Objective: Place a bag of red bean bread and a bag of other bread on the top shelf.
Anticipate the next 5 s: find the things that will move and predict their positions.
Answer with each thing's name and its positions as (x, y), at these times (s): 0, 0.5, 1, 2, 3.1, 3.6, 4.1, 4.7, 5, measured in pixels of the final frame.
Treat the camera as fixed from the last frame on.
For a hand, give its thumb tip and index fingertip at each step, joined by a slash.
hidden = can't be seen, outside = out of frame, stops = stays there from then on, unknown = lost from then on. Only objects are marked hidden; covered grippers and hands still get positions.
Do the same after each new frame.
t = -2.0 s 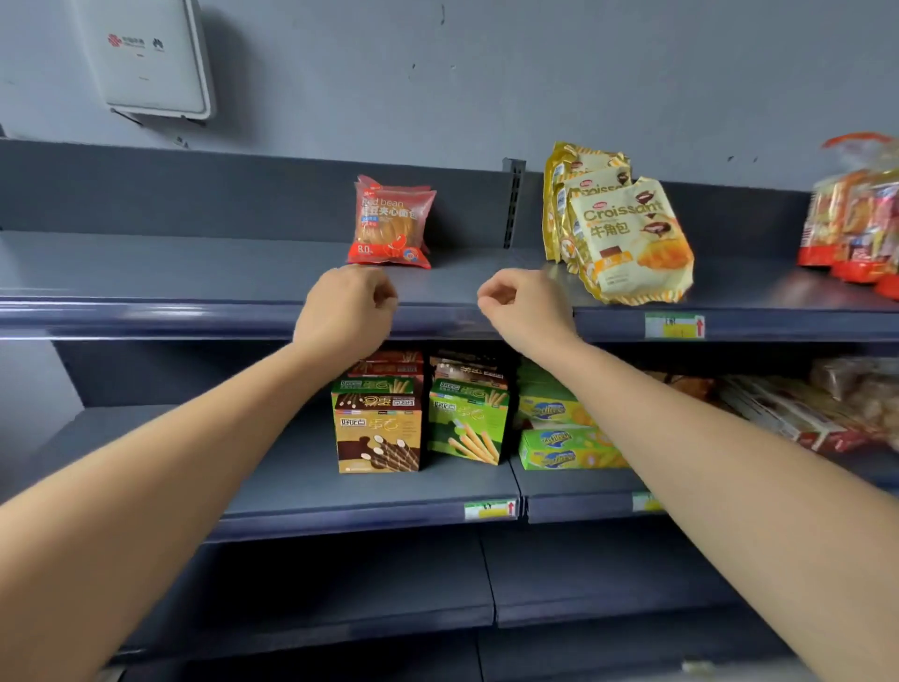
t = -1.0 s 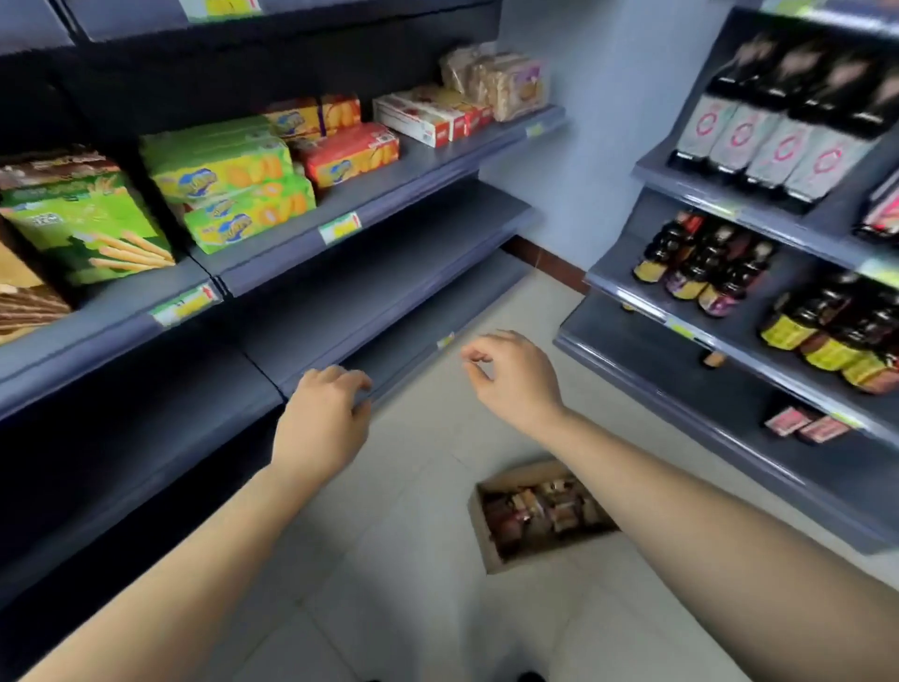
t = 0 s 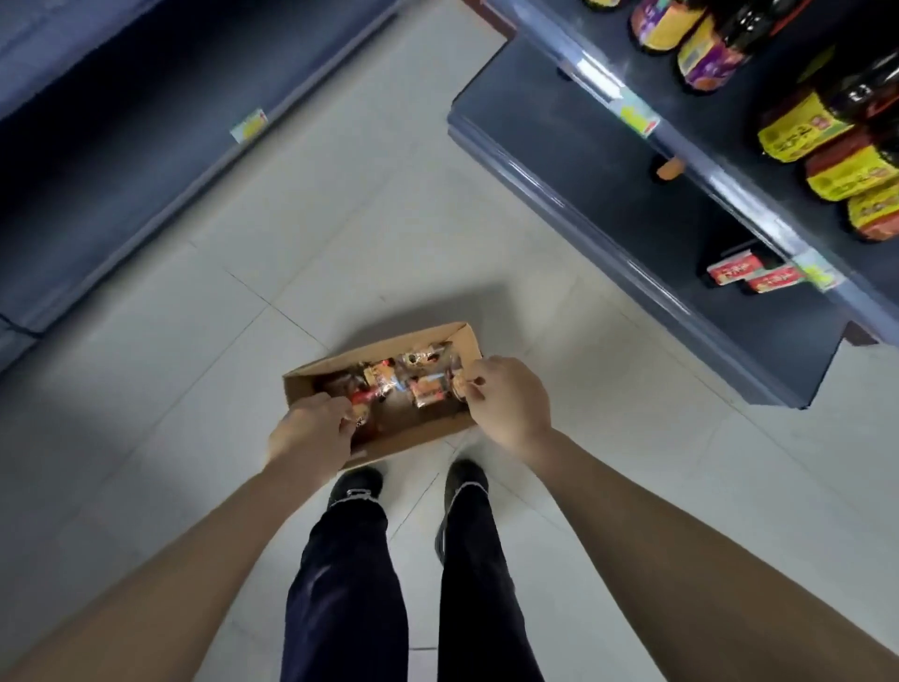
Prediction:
red bag of red bean bread: (357, 409) (357, 409) (371, 428) (403, 409) (223, 314) hidden hidden hidden hidden
clear bag of milk toast: (339, 384) (339, 384) (339, 384) (365, 419) (30, 406) hidden hidden hidden hidden
left hand: (346, 412)/(353, 409) (349, 431)/(347, 414) (345, 418)/(352, 415) (369, 420)/(357, 403) (18, 456)/(20, 455) unknown
right hand: (471, 379)/(465, 375) (414, 392)/(412, 385) (381, 413)/(384, 388) (407, 405)/(410, 390) (199, 275)/(235, 269) unknown

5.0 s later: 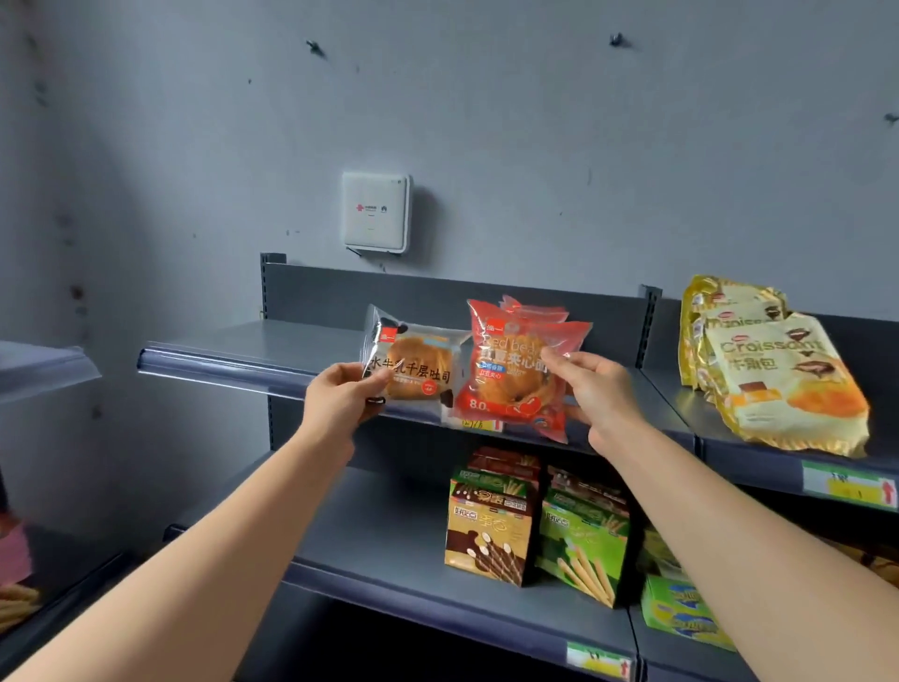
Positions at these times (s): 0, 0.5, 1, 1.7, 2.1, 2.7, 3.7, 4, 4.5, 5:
red bag of red bean bread: (517, 370) (509, 336) (512, 341) (508, 344) (507, 344) (513, 349) stops
clear bag of milk toast: (416, 363) (427, 318) (447, 327) (452, 329) (451, 321) (454, 329) stops
left hand: (389, 371)/(377, 373) (408, 328)/(394, 326) (435, 330)/(424, 328) (434, 332)/(425, 334) (438, 331)/(429, 327) (424, 333)/(426, 332) (432, 321)/(435, 320) (438, 323)/(441, 327) (441, 337)/(441, 343) (473, 464)/(470, 468)
right hand: (536, 345)/(543, 367) (521, 316)/(528, 325) (523, 324)/(531, 332) (521, 327)/(528, 337) (519, 325)/(526, 336) (526, 328)/(534, 340) (530, 323)/(540, 337) (543, 324)/(551, 335) (548, 351)/(549, 356) (589, 497)/(588, 507)

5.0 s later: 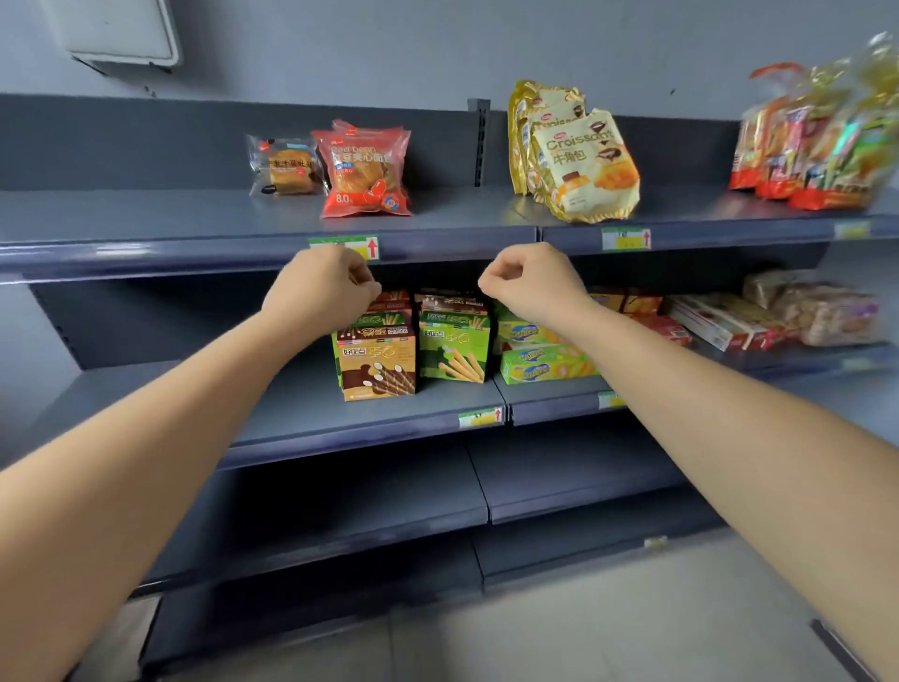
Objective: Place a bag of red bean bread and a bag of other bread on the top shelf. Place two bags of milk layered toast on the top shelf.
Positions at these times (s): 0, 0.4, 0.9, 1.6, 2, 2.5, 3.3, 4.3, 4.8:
clear bag of milk toast: hidden outside outside outside outside outside outside outside (822, 600)
left hand: (375, 278)/(371, 285) (495, 473)/(489, 479) outside outside outside outside outside outside outside/(832, 678)
right hand: (481, 277)/(481, 285) (609, 464)/(606, 476) outside outside outside outside outside outside (858, 630)/(851, 604)

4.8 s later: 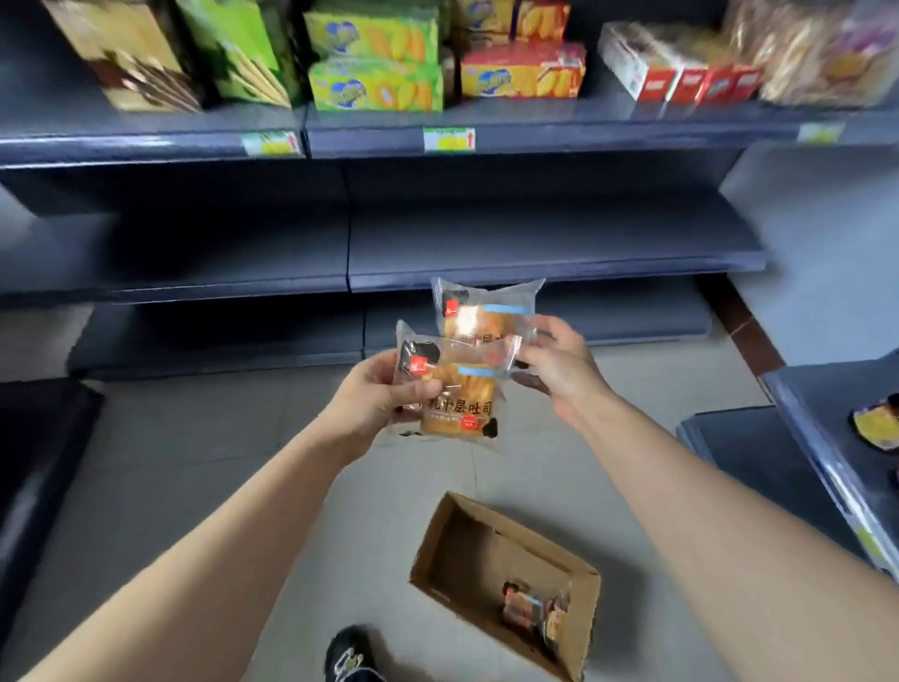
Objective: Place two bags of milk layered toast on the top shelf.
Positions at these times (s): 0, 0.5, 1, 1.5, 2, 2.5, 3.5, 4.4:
clear bag of milk toast: (454, 387) (13, 192) outside outside outside outside outside outside
clear bag of milk toast: (486, 315) (154, 114) outside outside outside outside outside outside
left hand: (447, 396)/(438, 371) outside/(8, 183) outside outside outside outside outside outside
right hand: (505, 343)/(517, 323) (211, 129)/(215, 130) outside outside outside outside outside outside

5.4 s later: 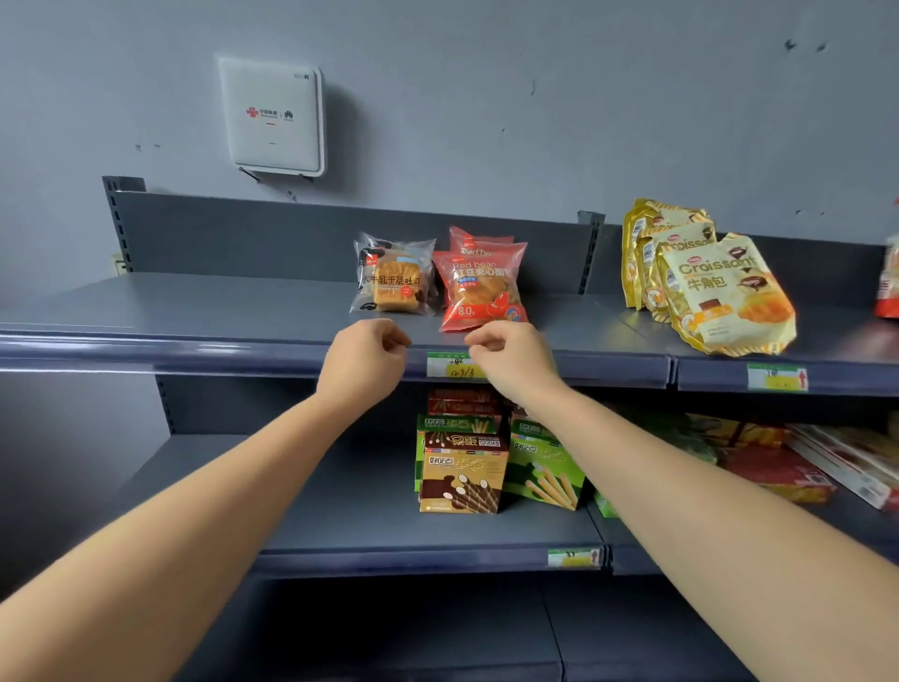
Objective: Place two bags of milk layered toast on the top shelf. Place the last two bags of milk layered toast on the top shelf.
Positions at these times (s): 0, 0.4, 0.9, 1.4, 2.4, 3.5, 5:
left hand: (393, 339)/(405, 338) (435, 483)/(442, 488) outside outside outside outside outside
right hand: (472, 342)/(463, 338) (554, 500)/(535, 492) outside outside outside outside outside

